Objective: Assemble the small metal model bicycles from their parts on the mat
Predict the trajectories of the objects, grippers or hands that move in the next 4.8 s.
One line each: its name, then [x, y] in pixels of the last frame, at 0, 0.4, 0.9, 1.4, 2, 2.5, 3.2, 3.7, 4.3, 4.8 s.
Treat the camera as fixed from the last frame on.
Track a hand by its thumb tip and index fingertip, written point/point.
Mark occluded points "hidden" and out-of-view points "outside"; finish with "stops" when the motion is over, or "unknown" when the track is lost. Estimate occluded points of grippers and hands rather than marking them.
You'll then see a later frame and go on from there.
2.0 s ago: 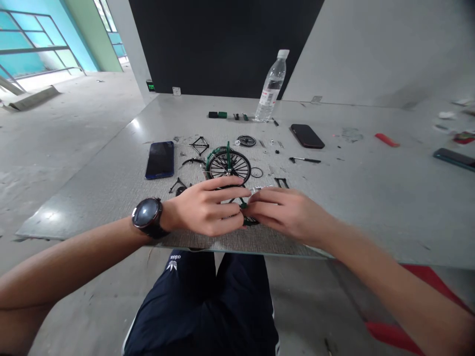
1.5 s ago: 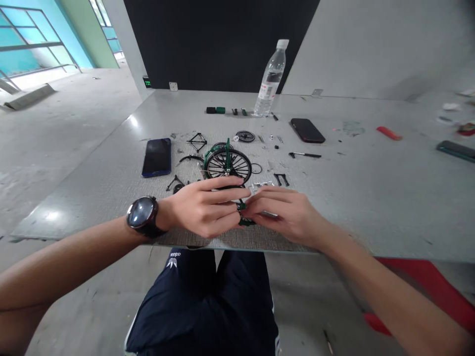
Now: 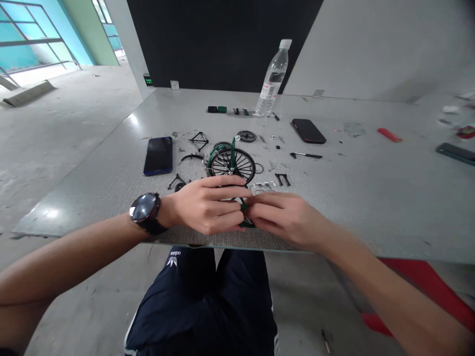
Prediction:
green model bicycle: [235, 181] [235, 181] [232, 179] [229, 177] [227, 174] [227, 174] [228, 162] [222, 153] [210, 142] [217, 145]
left hand: [246, 227]/[232, 218] [245, 226]/[231, 218] [247, 225]/[234, 216] [244, 223]/[235, 216] [243, 219]/[240, 210] [244, 217]/[241, 209] [249, 202]/[242, 195] [248, 138]/[229, 151] [240, 131]/[224, 143] [245, 133]/[234, 146]
right hand: [251, 217]/[247, 219] [251, 217]/[248, 222] [260, 211]/[246, 212] [256, 221]/[247, 208] [251, 212]/[248, 207] [252, 212]/[245, 206] [253, 201]/[247, 197] [233, 183]/[248, 129] [233, 142]/[228, 131] [238, 145]/[240, 131]

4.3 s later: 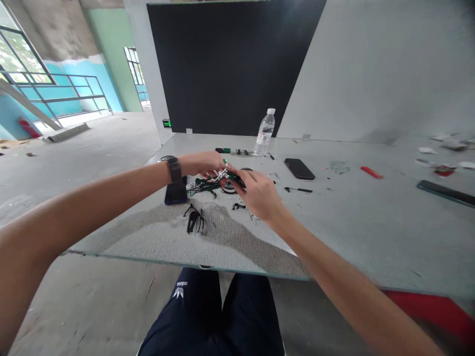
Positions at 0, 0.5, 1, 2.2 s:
green model bicycle: [218, 181] [224, 183] [224, 184] [244, 164]
left hand: [240, 174]/[229, 182] [243, 175]/[236, 183] [241, 177]/[237, 184] [221, 144]/[226, 153]
right hand: [235, 181]/[231, 173] [239, 183]/[240, 173] [238, 184]/[241, 179] [259, 169]/[264, 178]

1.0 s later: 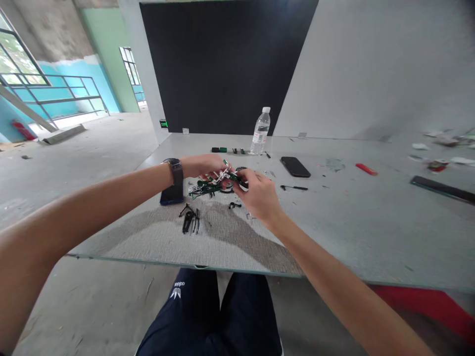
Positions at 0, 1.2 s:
green model bicycle: [219, 183] [239, 162]
left hand: [236, 176]/[232, 182] [215, 143]/[221, 152]
right hand: [234, 182]/[236, 178] [254, 167]/[259, 176]

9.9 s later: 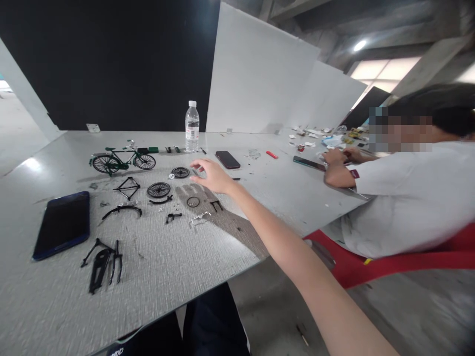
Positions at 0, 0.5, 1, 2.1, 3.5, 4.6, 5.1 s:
black diamond-shaped model bicycle frame: [128, 187] [128, 187] [128, 187] [128, 187] [129, 183] [153, 189] [155, 189]
right hand: [190, 178]/[189, 169] [190, 179]/[188, 170] [186, 179]/[183, 173] [165, 186]/[167, 192] [184, 168]/[187, 177] [164, 181]/[161, 182] [166, 181]/[162, 178]

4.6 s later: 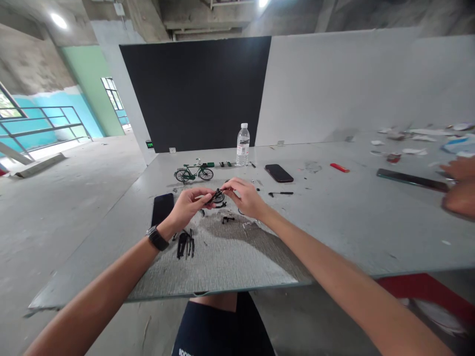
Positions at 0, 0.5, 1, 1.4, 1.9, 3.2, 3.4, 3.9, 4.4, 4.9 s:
black diamond-shaped model bicycle frame: [216, 197] [217, 197] [210, 196] [200, 191] [196, 193] [199, 190] stops
left hand: [213, 195]/[214, 194] [211, 198]/[211, 187] [207, 194]/[211, 195] [194, 189]/[199, 188] [196, 195]/[202, 194] [196, 192]/[201, 190] [199, 194]/[203, 191] [201, 195]/[204, 193] [201, 194]/[204, 192] [200, 192]/[200, 191]
right hand: [224, 191]/[221, 192] [225, 192]/[222, 189] [217, 203]/[218, 201] [230, 192]/[232, 196] [228, 196]/[226, 199] [233, 187]/[235, 192] [229, 191]/[234, 196] [231, 191]/[234, 193] [221, 204]/[219, 205] [219, 205]/[221, 208]

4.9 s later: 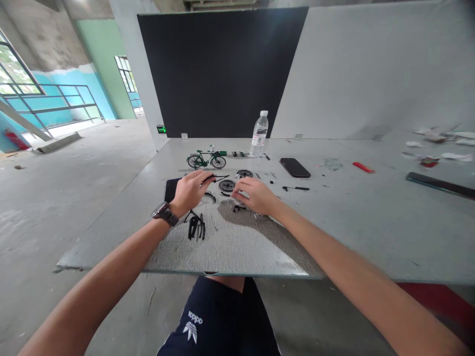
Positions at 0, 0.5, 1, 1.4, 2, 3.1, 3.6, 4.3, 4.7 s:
black diamond-shaped model bicycle frame: [217, 177] [204, 168] [202, 168] [204, 167] [216, 175] [213, 179] [212, 179] [214, 181] [215, 182]
left hand: [215, 179]/[215, 178] [203, 168]/[203, 167] [201, 167]/[201, 167] [201, 168]/[203, 166] [212, 177]/[216, 176] [210, 179]/[217, 178] [209, 180]/[214, 176] [211, 182]/[217, 180] [211, 182]/[217, 182]
right hand: [232, 194]/[233, 197] [211, 187]/[212, 190] [208, 186]/[209, 189] [207, 187]/[208, 189] [234, 165]/[232, 165] [223, 177]/[220, 177] [222, 179]/[216, 177] [224, 176]/[219, 176] [226, 176]/[219, 176]

